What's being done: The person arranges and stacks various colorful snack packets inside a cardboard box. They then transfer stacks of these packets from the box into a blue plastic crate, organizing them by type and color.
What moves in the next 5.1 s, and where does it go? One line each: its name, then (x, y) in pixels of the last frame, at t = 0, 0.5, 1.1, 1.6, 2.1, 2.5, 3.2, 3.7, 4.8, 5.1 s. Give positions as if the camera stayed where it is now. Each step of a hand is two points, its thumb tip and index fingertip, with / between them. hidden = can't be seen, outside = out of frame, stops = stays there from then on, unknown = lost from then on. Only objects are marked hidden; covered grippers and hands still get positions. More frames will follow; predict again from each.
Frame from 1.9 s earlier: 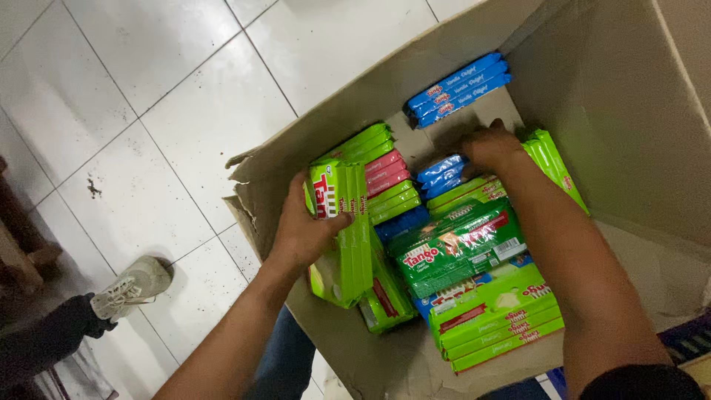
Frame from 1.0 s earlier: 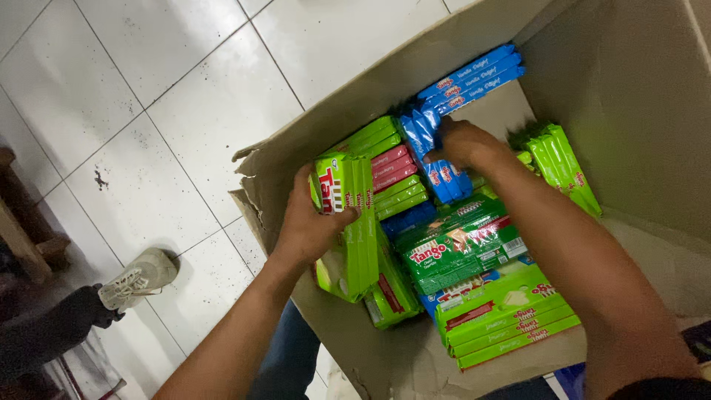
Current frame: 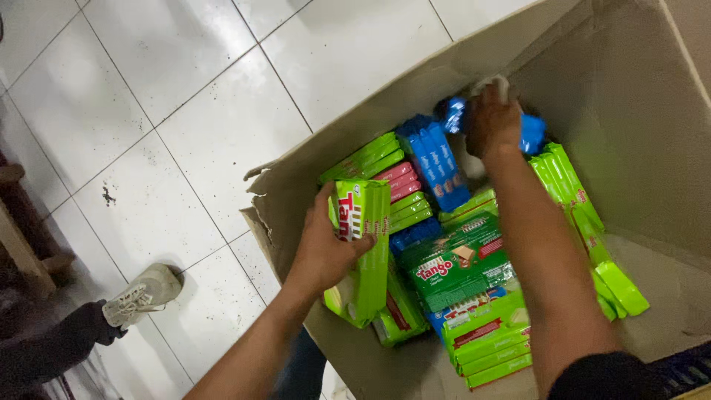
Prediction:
lime green wafer pack stack: (359, 250) (362, 249) (363, 249) (367, 249) (361, 245) (362, 251) (378, 244) (399, 164) (505, 122) (505, 115)
blue wafer pack stack: (491, 123) (471, 131) (460, 150) (463, 152) (488, 122) (476, 136) (457, 149) stops
left hand: (371, 233)/(328, 184) (373, 234)/(334, 183) (375, 233)/(334, 183) (378, 231)/(333, 182) (371, 237)/(331, 182) (374, 232)/(331, 182) (388, 229)/(342, 180) (377, 207)/(334, 188) (392, 240)/(375, 188) (381, 243)/(370, 188)
right hand: (466, 130)/(476, 105) (456, 130)/(490, 112) (460, 151)/(462, 129) (451, 169)/(464, 130) (482, 139)/(461, 131) (469, 154)/(495, 105) (458, 153)/(468, 152) (423, 200)/(417, 151) (516, 144)/(482, 141) (481, 136)/(523, 97)

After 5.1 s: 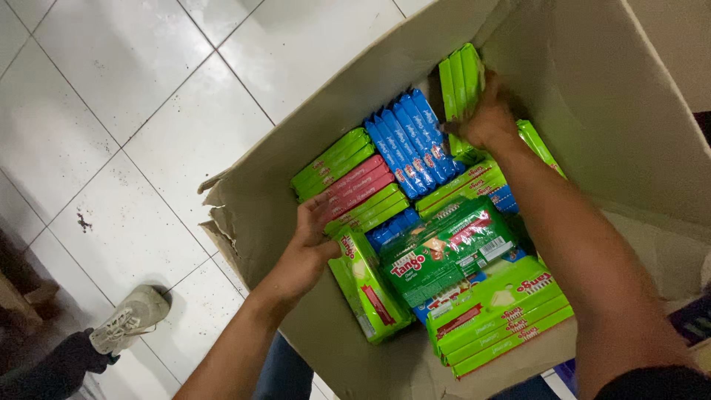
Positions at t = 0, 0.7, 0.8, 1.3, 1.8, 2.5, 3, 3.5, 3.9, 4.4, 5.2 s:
lime green wafer pack stack: (464, 98) (446, 109) (445, 108) (457, 112) stops
dark green Tango pack stack: (448, 251) (448, 251) (448, 251) (433, 265) (419, 240) (351, 216) (487, 101) (497, 82) (497, 85) (490, 86) (486, 86)
left hand: (345, 244)/(331, 188) (342, 252)/(333, 200) (343, 250)/(332, 195) (346, 274)/(354, 246) (324, 256)/(331, 240) (347, 240)/(339, 216) (359, 268)/(337, 213) (359, 267)/(339, 217) (359, 268)/(340, 219) (359, 267)/(341, 222) (357, 265)/(347, 220)
right hand: (445, 123)/(483, 77) (443, 133)/(454, 99) (451, 127)/(467, 94) (421, 290)/(396, 244) (437, 256)/(413, 223) (346, 203)/(395, 144) (467, 126)/(504, 68) (480, 103)/(509, 47) (479, 105)/(484, 37) (474, 108)/(470, 66) (482, 121)/(516, 91)

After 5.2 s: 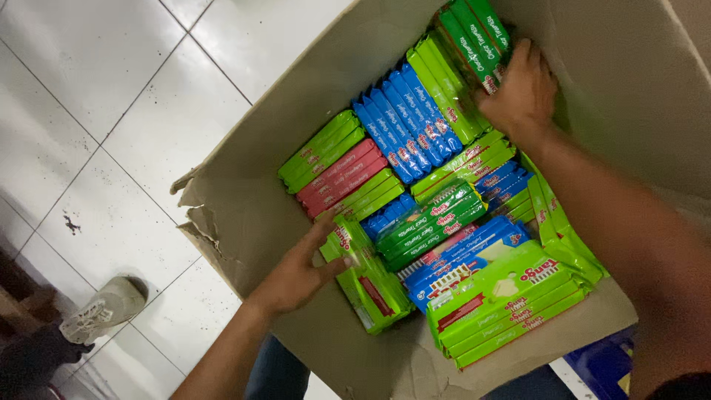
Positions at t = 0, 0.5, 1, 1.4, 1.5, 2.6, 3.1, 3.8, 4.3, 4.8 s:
dark green Tango pack stack: (483, 53) (484, 52) (371, 164) (347, 184) (343, 180) (338, 178) stops
lime green wafer pack stack: (561, 228) (561, 228) (561, 228) (591, 236) (593, 232) (426, 148) (513, 53) (528, 45) (518, 62) (506, 50)
left hand: (350, 260)/(338, 211) (390, 265)/(380, 217) (369, 148)/(386, 157) (374, 187)/(327, 157) (373, 185)/(329, 158) (409, 173)/(389, 137) (517, 76)/(478, 53) (557, 62)/(472, 47) (491, 86)/(510, 54) (520, 149)/(509, 117)
right hand: (479, 94)/(517, 57) (481, 88)/(518, 48) (368, 182)/(385, 154) (538, 219)/(572, 161) (517, 212)/(554, 155) (511, 135)/(512, 136) (510, 143)/(508, 135) (508, 160)/(509, 139) (532, 138)/(540, 135) (490, 86)/(514, 26)

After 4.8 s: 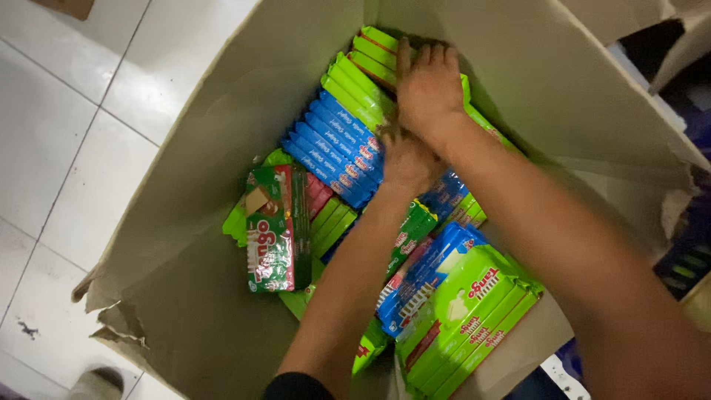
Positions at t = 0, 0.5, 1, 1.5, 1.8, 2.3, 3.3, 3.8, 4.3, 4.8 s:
dark green Tango pack stack: (278, 228) (278, 228) (278, 228) (278, 228) (278, 228) (278, 228) (247, 246) (199, 296) stops
lime green wafer pack stack: (400, 67) (384, 63) (383, 64) (383, 72) (380, 70) (376, 85) stops
lime green wafer pack stack: (364, 342) (364, 342) (364, 342) (364, 342) (364, 342) (364, 342) (364, 342) (364, 342) (314, 333) (209, 230)
left hand: (450, 154)/(433, 124) (445, 168)/(429, 143) (443, 166)/(439, 130) (399, 175)/(397, 145) (380, 182)/(362, 141) (358, 210)/(357, 162) outside/(111, 384) outside/(131, 376) outside/(104, 395) outside/(91, 393)
right hand: (402, 100)/(405, 40) (393, 104)/(409, 45) (396, 101)/(395, 54) (380, 119)/(393, 67) (375, 144)/(389, 88) (375, 144)/(382, 90) (240, 254)/(282, 224) (258, 363)/(296, 325) (277, 352)/(307, 286) (187, 229)/(248, 219)

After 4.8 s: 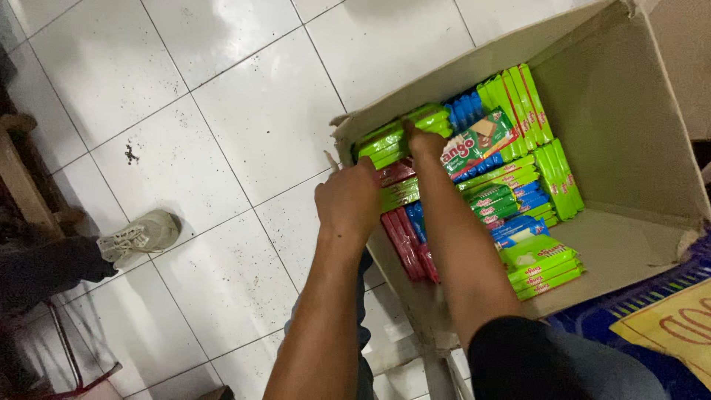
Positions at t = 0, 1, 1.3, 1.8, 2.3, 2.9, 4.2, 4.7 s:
dark green Tango pack stack: (475, 144) (475, 144) (475, 144) (475, 144) (475, 144) (475, 144) (474, 146) (462, 178)
lime green wafer pack stack: (402, 136) (439, 122) (422, 150) (401, 142) (395, 141) (399, 136) stops
left hand: (365, 189)/(364, 173) (366, 194)/(369, 175) (370, 188)/(373, 176) (367, 195)/(368, 175) (365, 192)/(368, 183) (369, 193)/(373, 189) (376, 193)/(381, 188) (381, 196)/(386, 188)
right hand: (402, 125)/(421, 143) (439, 118)/(441, 128) (426, 143)/(430, 151) (381, 133)/(385, 134) (404, 151)/(393, 129) (405, 137)/(399, 121) (457, 151)/(494, 167) (443, 159)/(446, 182)

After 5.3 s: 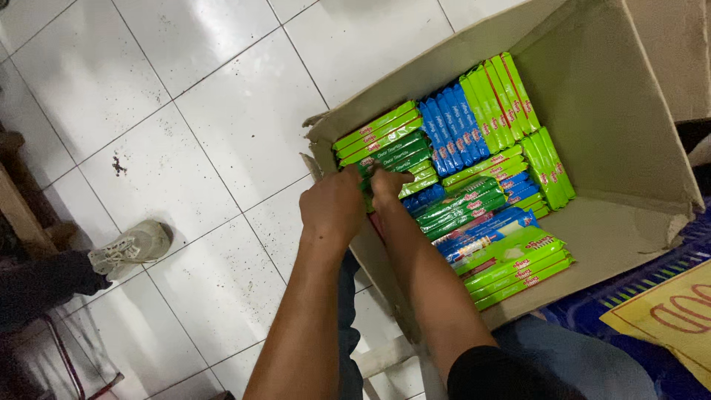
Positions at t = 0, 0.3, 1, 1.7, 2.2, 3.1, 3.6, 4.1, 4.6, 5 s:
dark green Tango pack stack: (461, 208) (461, 208) (458, 208) (455, 159) (401, 206) (402, 183) (434, 200) stops
lime green Tango pack stack: (514, 267) (514, 267) (514, 267) (514, 267) (514, 267) (514, 267) (514, 267) (517, 285) (510, 232) (496, 152)
left hand: (351, 189)/(352, 184) (354, 191)/(353, 182) (353, 193)/(355, 182) (350, 191)/(354, 186) (349, 192)/(352, 192) (354, 193)/(358, 185) (418, 186)/(419, 177) (420, 217)/(440, 208) (381, 207)/(390, 195) (373, 216)/(387, 204)
right hand: (377, 169)/(407, 174) (383, 172)/(405, 172) (438, 200)/(476, 193) (453, 154)/(488, 120) (394, 222)/(378, 209) (386, 207)/(407, 192) (443, 239)/(437, 228) (523, 296)/(481, 262) (495, 216)/(497, 197) (479, 146)/(504, 124)

